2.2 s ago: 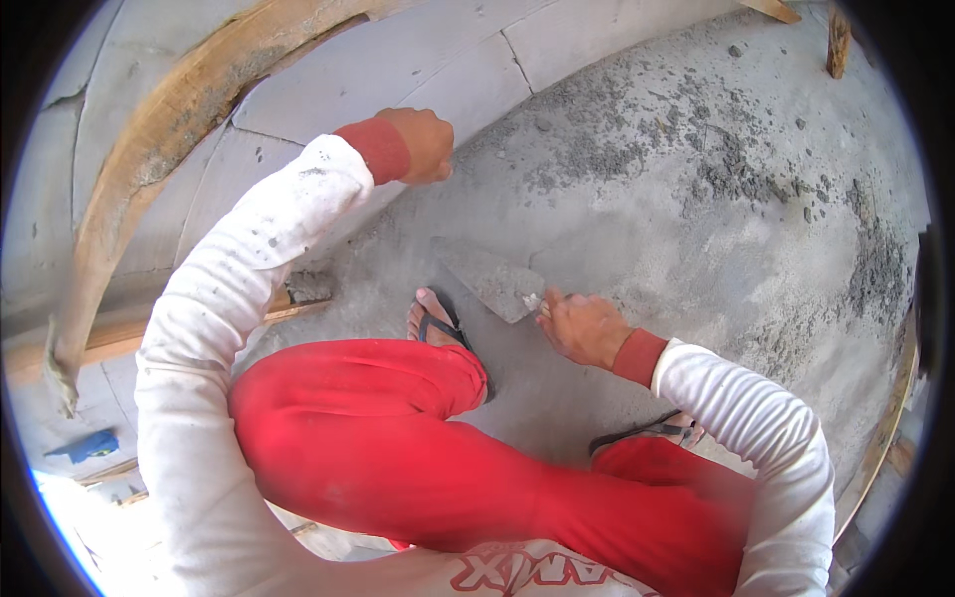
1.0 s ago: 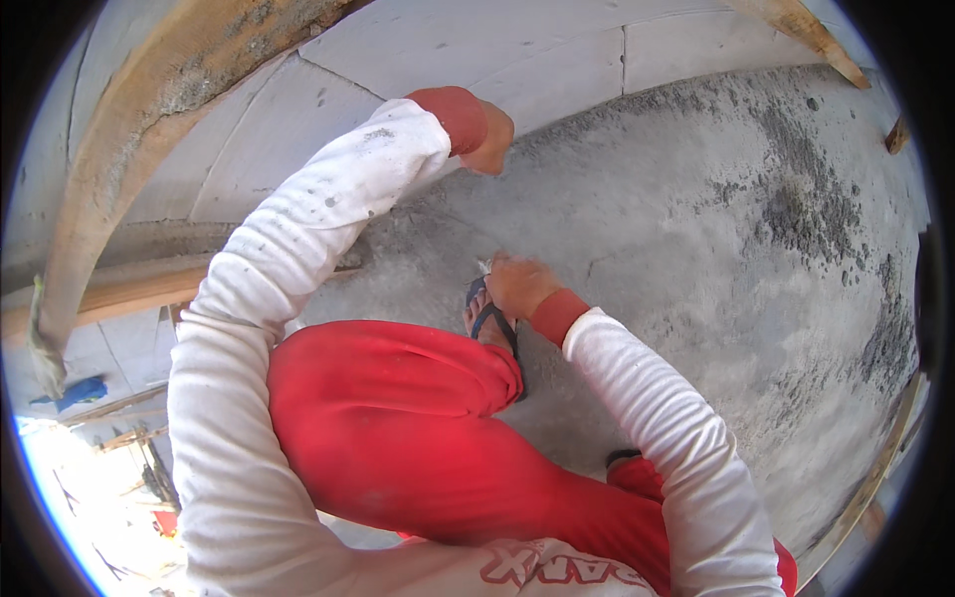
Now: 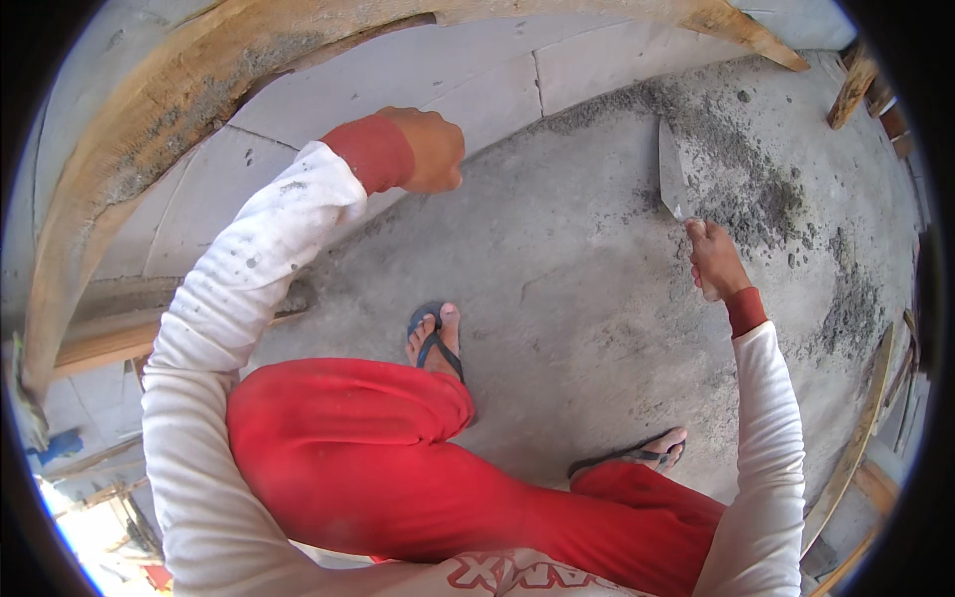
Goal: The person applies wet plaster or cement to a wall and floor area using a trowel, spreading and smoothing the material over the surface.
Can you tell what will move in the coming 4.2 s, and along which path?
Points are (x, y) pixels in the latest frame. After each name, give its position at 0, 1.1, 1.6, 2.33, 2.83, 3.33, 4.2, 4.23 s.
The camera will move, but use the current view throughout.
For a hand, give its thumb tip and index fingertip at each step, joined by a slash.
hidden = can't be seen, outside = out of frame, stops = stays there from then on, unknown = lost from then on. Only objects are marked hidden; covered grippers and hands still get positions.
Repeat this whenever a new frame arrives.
metal trowel with pale handle: (675, 188) (674, 189) (558, 267) (603, 364) (778, 263) (783, 235) (640, 228) (624, 222)
left hand: (447, 178)/(433, 173) (476, 178)/(452, 174) (514, 201)/(492, 190) (505, 213)/(487, 205) (503, 217)/(487, 209) (532, 213)/(514, 200) (584, 341)/(569, 336) (582, 339)/(569, 334)
right hand: (679, 221)/(681, 242) (690, 229)/(690, 250) (592, 304)/(608, 304) (651, 383)/(664, 378) (784, 302)/(777, 325) (780, 267)/(772, 285) (683, 260)/(687, 249) (668, 254)/(673, 243)

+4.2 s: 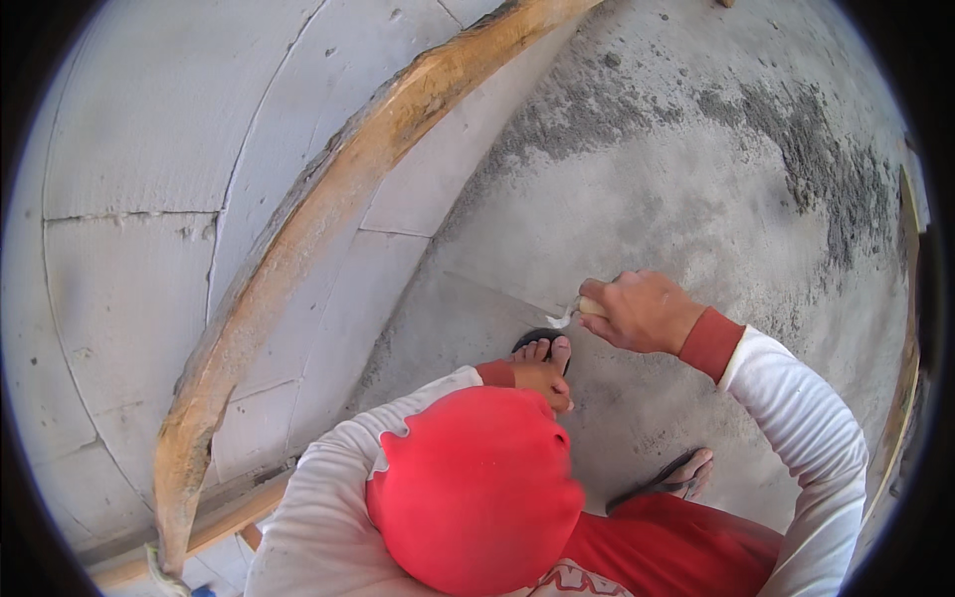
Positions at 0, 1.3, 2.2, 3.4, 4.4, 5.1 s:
metal trowel with pale handle: (534, 309) (557, 194) (526, 195) (545, 181) (526, 187) (563, 204)
left hand: (567, 403)/(559, 398) (582, 390)/(570, 385) (573, 387)/(559, 374) (579, 396)/(569, 374) (570, 397)/(560, 366) (574, 398)/(563, 393)
right hand: (590, 318)/(599, 297) (573, 246)/(572, 254) (531, 250)/(545, 251) (547, 231)/(553, 242) (521, 240)/(532, 250) (593, 253)/(607, 252)

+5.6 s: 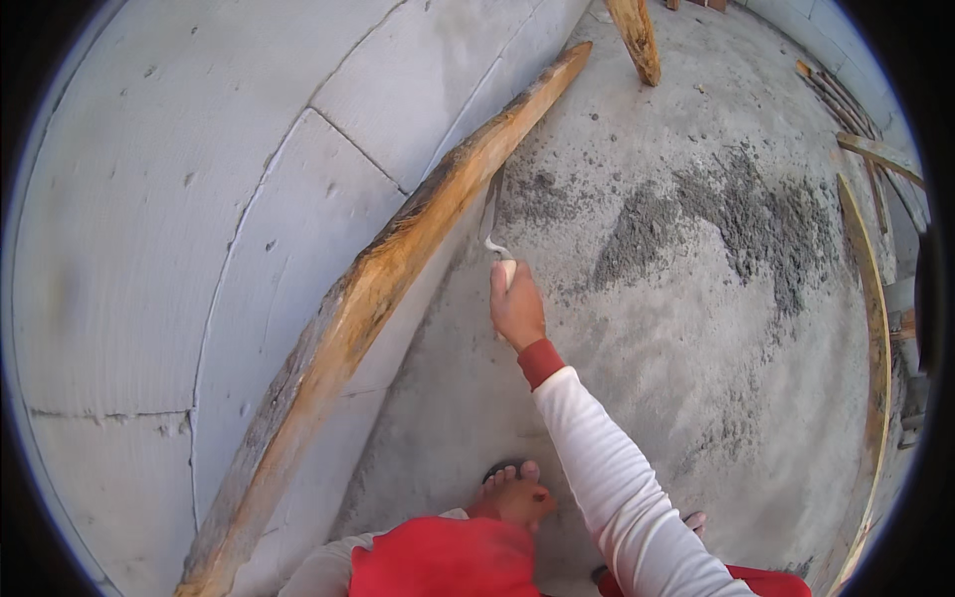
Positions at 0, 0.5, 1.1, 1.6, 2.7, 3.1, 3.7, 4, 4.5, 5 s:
metal trowel with pale handle: (492, 230) (496, 242) (497, 273) (727, 235) (630, 405) (685, 440) (720, 381) (690, 401) (644, 522) (693, 451)
left hand: (551, 504)/(541, 499) (552, 504)/(544, 499) (551, 501)/(538, 500) (547, 496)/(536, 499) (538, 511)/(525, 517) (532, 506)/(520, 516) (527, 505)/(517, 514) (529, 506)/(518, 514) (533, 508)/(521, 519) (524, 507)/(513, 514)
right hand: (505, 266)/(518, 271) (504, 276)/(517, 288) (519, 313)/(534, 316) (719, 279)/(716, 295) (673, 430)/(679, 422) (728, 467)/(738, 450) (753, 425)/(763, 415) (735, 427)/(747, 419) (704, 515)/(712, 499) (738, 474)/(749, 466)

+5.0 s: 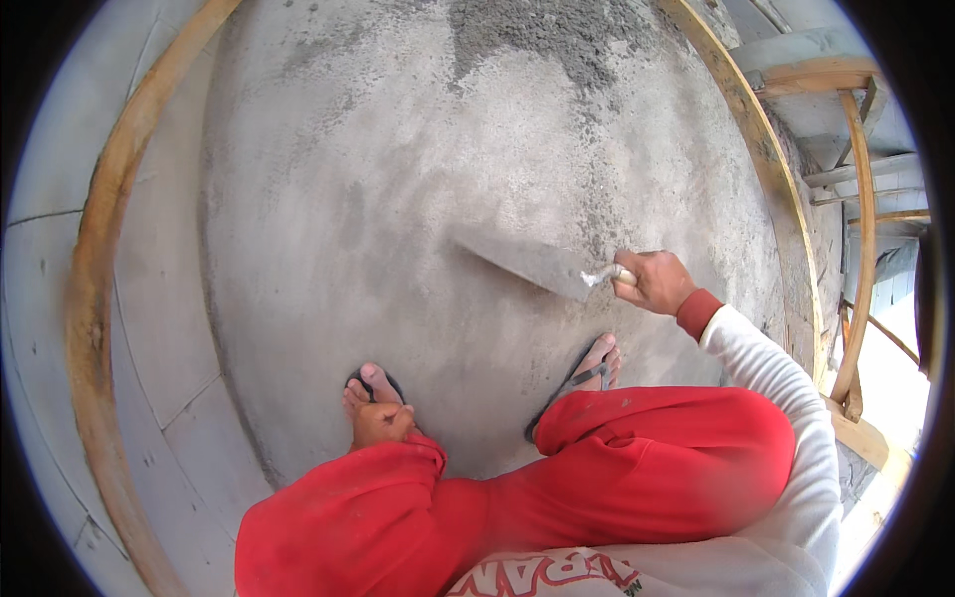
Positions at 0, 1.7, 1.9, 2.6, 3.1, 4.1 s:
metal trowel with pale handle: (552, 269) (688, 265) (721, 334) (622, 131) (634, 313) (607, 249)
right hand: (621, 273)/(630, 260) (655, 309)/(661, 307) (692, 365)/(692, 368) (594, 171)/(605, 180) (587, 302)/(585, 311) (555, 260)/(557, 270)

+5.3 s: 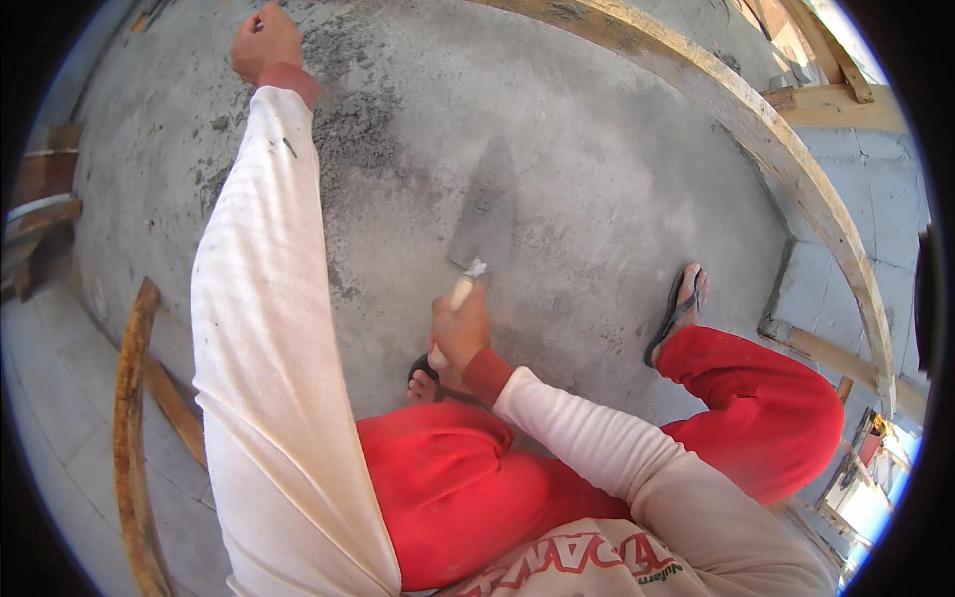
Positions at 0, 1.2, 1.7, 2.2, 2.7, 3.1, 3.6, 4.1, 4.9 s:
metal trowel with pale handle: (479, 242) (431, 138) (498, 16) (374, 35) (333, 32) outside (431, 21) (477, 34) (350, 108)
left hand: (258, 15)/(266, 24) (205, 105)/(210, 106) (208, 103)/(215, 104) (207, 112)/(214, 113) (209, 126)/(214, 127) (216, 116)/(220, 118) (215, 112)/(220, 113) (199, 109)/(207, 110) (177, 136)/(184, 134)
right hand: (447, 295)/(465, 285) (428, 186)/(443, 172) (496, 63)/(507, 43) (405, 87)/(396, 60) (384, 58)/(376, 41) (390, 35)/(385, 22) (455, 80)/(449, 47) (482, 104)/(484, 68) (344, 153)/(358, 145)

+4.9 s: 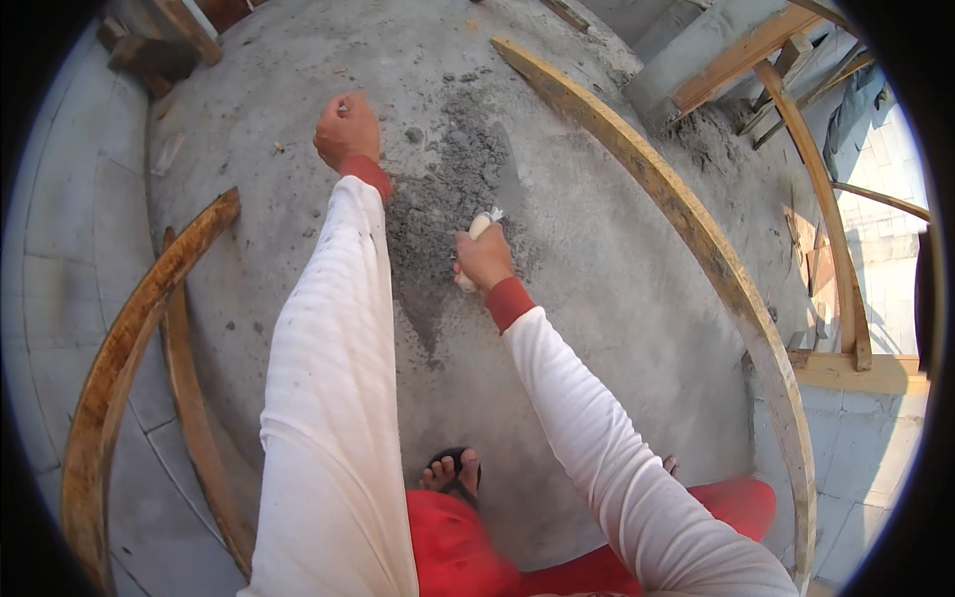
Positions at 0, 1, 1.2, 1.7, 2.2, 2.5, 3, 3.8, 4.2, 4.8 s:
metal trowel with pale handle: (497, 201) (566, 237) (629, 344) (493, 233) (526, 272) (494, 122) (560, 98) (452, 65) (427, 382) (412, 167)
left hand: (353, 95)/(353, 98) (381, 65)/(381, 68) (399, 60)/(397, 64) (406, 56)/(405, 60) (356, 72)/(359, 76) (302, 73)/(318, 65) (285, 27)/(302, 30) (223, 273)/(226, 242) (260, 443)/(248, 400) (242, 481)/(234, 443)
right hand: (468, 235)/(480, 235) (546, 312)/(561, 292) (591, 377)/(598, 374) (474, 304)/(499, 285) (490, 303)/(501, 304) (473, 185)/(497, 170) (589, 154)/(595, 139) (465, 127)/(471, 109) (484, 352)/(480, 335) (461, 159)/(479, 157)

